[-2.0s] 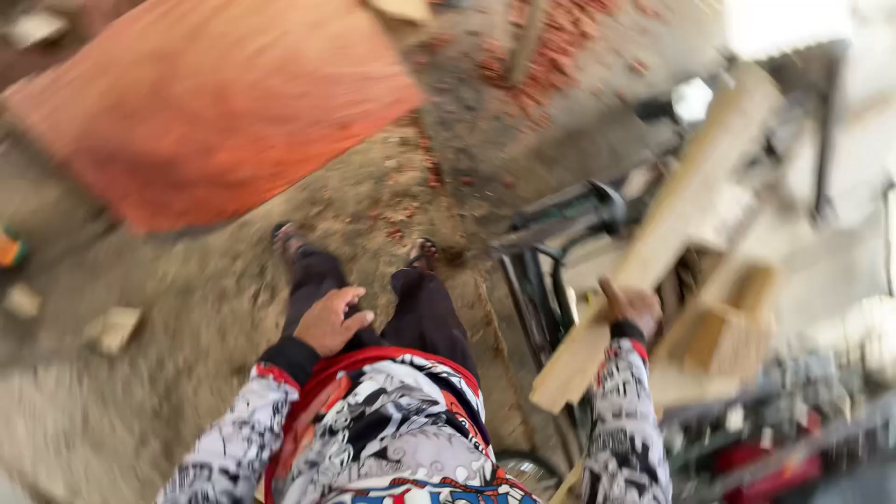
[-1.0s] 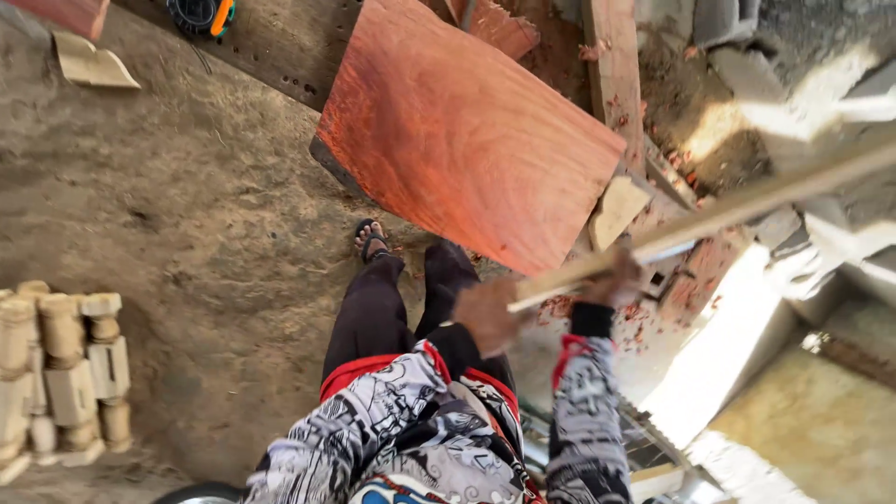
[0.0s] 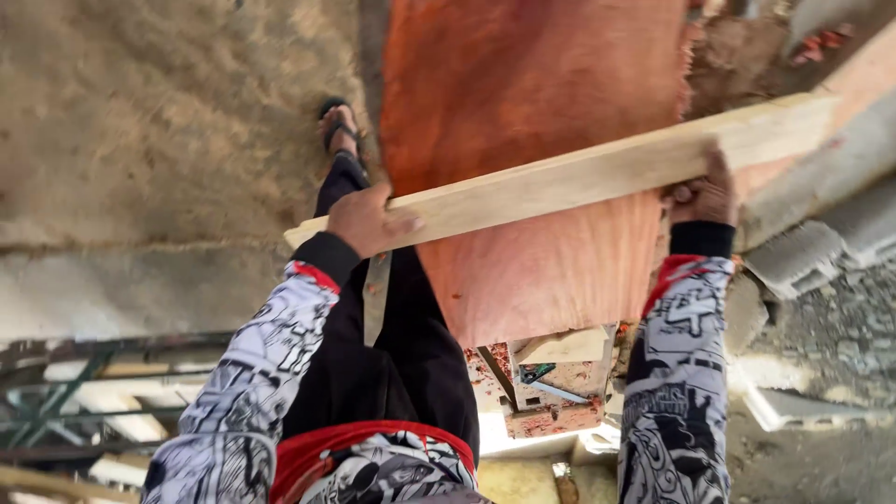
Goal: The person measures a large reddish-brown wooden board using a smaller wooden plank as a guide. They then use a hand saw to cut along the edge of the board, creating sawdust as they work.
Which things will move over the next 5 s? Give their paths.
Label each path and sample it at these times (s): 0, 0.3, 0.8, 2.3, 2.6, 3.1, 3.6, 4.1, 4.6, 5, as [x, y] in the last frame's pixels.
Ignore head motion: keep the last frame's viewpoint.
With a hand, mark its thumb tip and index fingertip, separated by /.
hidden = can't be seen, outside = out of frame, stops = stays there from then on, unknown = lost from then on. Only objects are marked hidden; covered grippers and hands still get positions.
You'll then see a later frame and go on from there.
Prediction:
pale wooden plank: [567, 179] [547, 190] [539, 218] [529, 180] [527, 181] [521, 185] [530, 186] [544, 177] stops
left hand: [418, 222]/[383, 208] [413, 226]/[384, 208] [408, 260]/[390, 236] [407, 211]/[387, 186] stops
right hand: [718, 146]/[696, 161] [713, 155]/[692, 177] [701, 188]/[680, 200] [698, 159]/[672, 176] [698, 162]/[672, 177] [699, 169]/[675, 191] [696, 176]/[675, 188] [696, 159]/[678, 158] stops

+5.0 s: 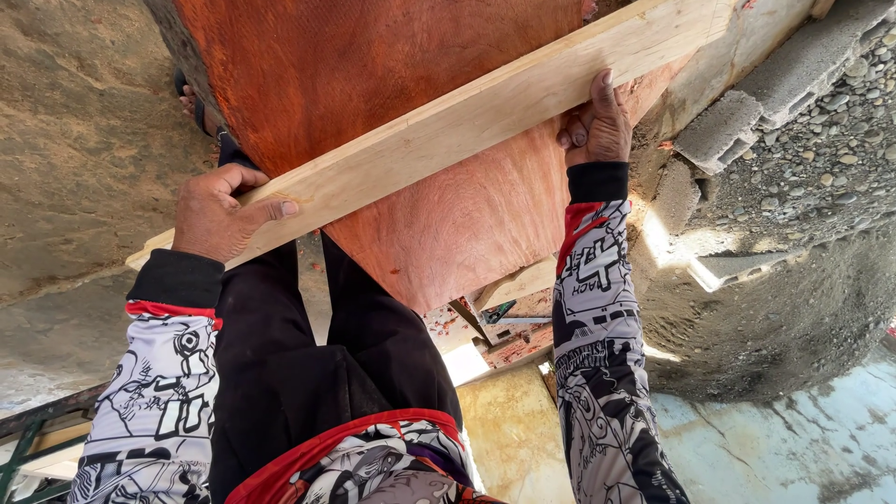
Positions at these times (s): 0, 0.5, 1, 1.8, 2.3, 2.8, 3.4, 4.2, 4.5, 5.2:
pale wooden plank: [447, 129] [447, 128] [440, 129] [421, 135] [421, 137] [422, 135] [420, 138] [424, 134] [422, 135] [418, 139]
right hand: [610, 70]/[589, 68] [610, 69]/[587, 69] [591, 53]/[614, 55] [522, 71]/[598, 38] [526, 72]/[602, 47] [531, 71]/[600, 47] [533, 73]/[602, 47] [533, 71]/[603, 46] [533, 73]/[600, 48] [530, 77]/[594, 46]

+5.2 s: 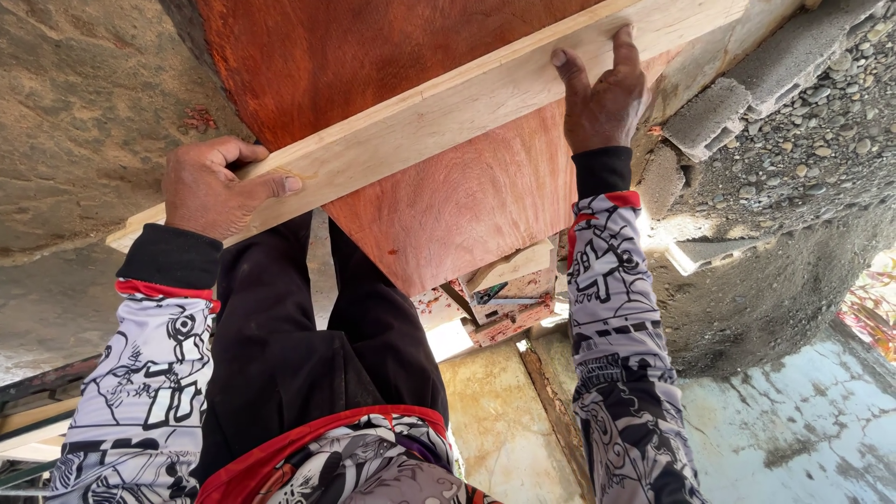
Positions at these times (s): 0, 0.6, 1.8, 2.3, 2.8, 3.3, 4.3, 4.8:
pale wooden plank: [438, 115] [435, 116] [457, 113] [460, 105] [449, 106] stops
left hand: [297, 184]/[264, 157] [299, 187]/[264, 158] [466, 161]/[478, 110] [466, 157]/[479, 106] [486, 151]/[484, 103] [484, 171]/[473, 123] [473, 172]/[471, 126] [472, 159]/[483, 109]
right hand: [557, 54]/[622, 25] [533, 85]/[594, 55] [516, 79]/[594, 54] [615, 63]/[604, 62] [421, 105]/[401, 89] [310, 115]/[321, 121] [325, 129]/[337, 115] [545, 6]/[586, 16]

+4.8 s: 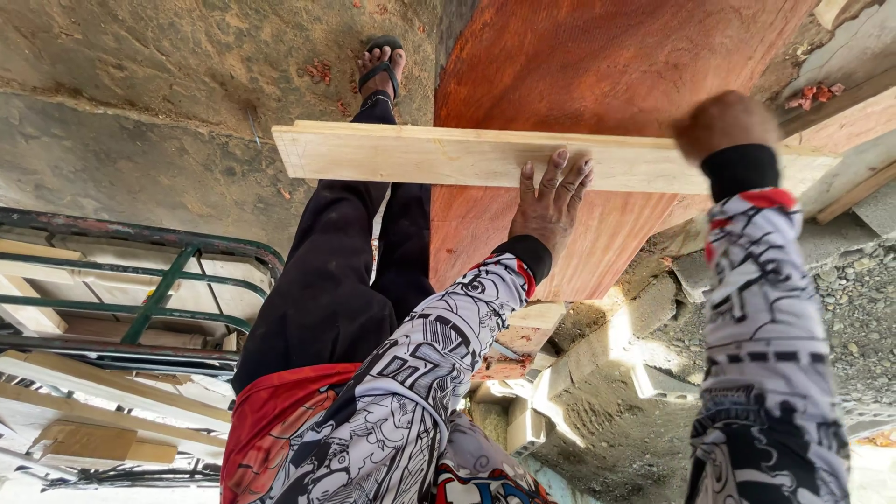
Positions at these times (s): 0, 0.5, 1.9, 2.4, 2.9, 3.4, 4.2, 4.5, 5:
pale wooden plank: [560, 160] [539, 163] [563, 159] [558, 151] [581, 159] [485, 138] [286, 451] [250, 475] [184, 446]
small marking nail: hidden hidden hidden hidden hidden [369, 339] [350, 430] hidden hidden
left hand: [562, 204]/[589, 171] [552, 225]/[568, 195] [569, 210]/[591, 168] [556, 199]/[579, 163] [481, 182]/[522, 116] [324, 183]/[348, 98] [237, 441]/[363, 455] [276, 495]/outside [283, 281]/[366, 266]
right hand: [674, 121]/[697, 142] [449, 120]/[453, 120] [517, 115]/[520, 116] [853, 157]/[854, 184] [424, 378]/[419, 391] [369, 348]/[362, 344] [331, 439]/[333, 436] [215, 448]/[217, 447] [52, 462]/[44, 450]

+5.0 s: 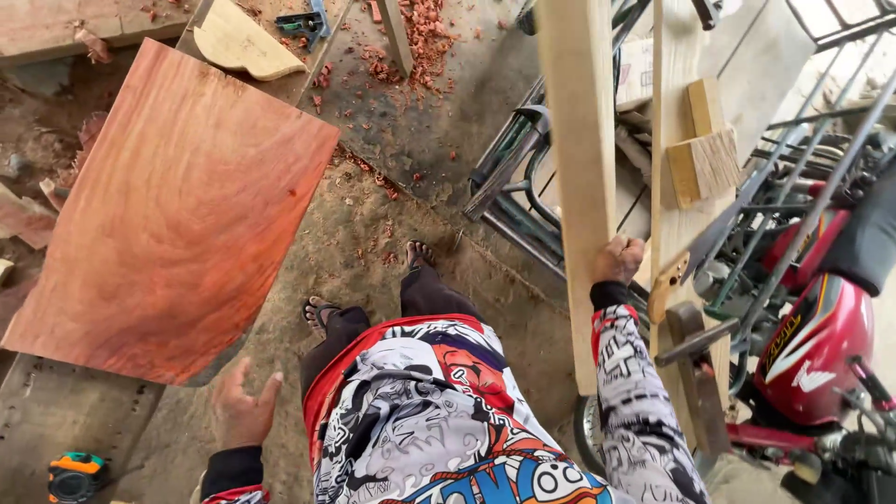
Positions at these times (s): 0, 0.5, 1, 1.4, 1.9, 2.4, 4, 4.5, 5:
pale wooden plank: [582, 154] [600, 157] [603, 147] [618, 169] [604, 136] [610, 157] [524, 59] stops
large reddish-brown wooden board: [175, 217] [175, 217] [175, 217] [175, 217] [175, 217] [175, 217] [168, 236] [152, 226] [123, 243]
hand saw with wooden handle: [707, 242] [707, 242] [707, 242] [707, 242] [707, 242] [707, 242] hidden outside outside
left hand: [279, 374]/[247, 358] [342, 399]/[329, 400] [352, 388]/[336, 386] [343, 389]/[342, 384] [344, 416]/[338, 416] [354, 387]/[345, 387] [148, 206]/[103, 206] [99, 173]/[52, 172] [82, 229]/[31, 251]
right hand: [622, 233]/[617, 242] [623, 205]/[620, 213] [622, 192]/[624, 198] [648, 204]/[646, 209] [603, 203]/[600, 201] [616, 232]/[612, 230] unknown

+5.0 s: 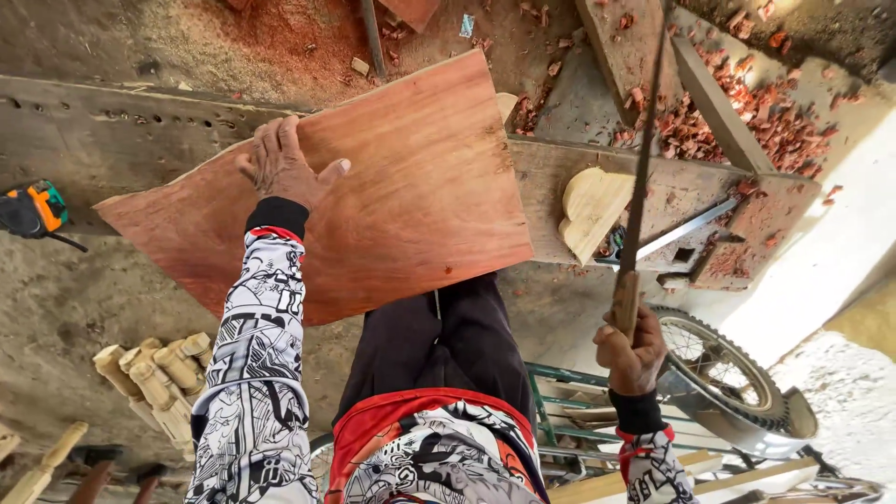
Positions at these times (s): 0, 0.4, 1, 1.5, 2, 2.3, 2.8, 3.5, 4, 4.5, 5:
large reddish-brown wooden board: [343, 196] [300, 190] [236, 208] [274, 199] [273, 194] [276, 192] [277, 194] [273, 194] [268, 194] [256, 209] [256, 201]
hand saw with wooden handle: [641, 182] [531, 133] [364, 47] [380, 63] [400, 86] [371, 52] [345, 30] [324, 7] outside outside [386, 61]
left hand: [345, 169]/[293, 117] [290, 158]/[224, 123] [312, 18]/[303, 21] [335, 2]/[321, 22] [330, 2]/[319, 24] [332, 1]/[318, 23] [337, 4]/[322, 28] [338, 2]/[328, 35] [339, 3]/[330, 35] [338, 67]/[283, 38] [341, 70]/[287, 40]
right hand: [609, 330]/[621, 303] [551, 282]/[554, 245] [420, 154]/[429, 113] [442, 152]/[442, 121] [462, 170]/[459, 142] [435, 135]/[435, 105] [414, 107]/[411, 80] [399, 87]/[396, 62] [374, 49]/[371, 31] [369, 74]/[367, 37] [447, 171]/[449, 147]

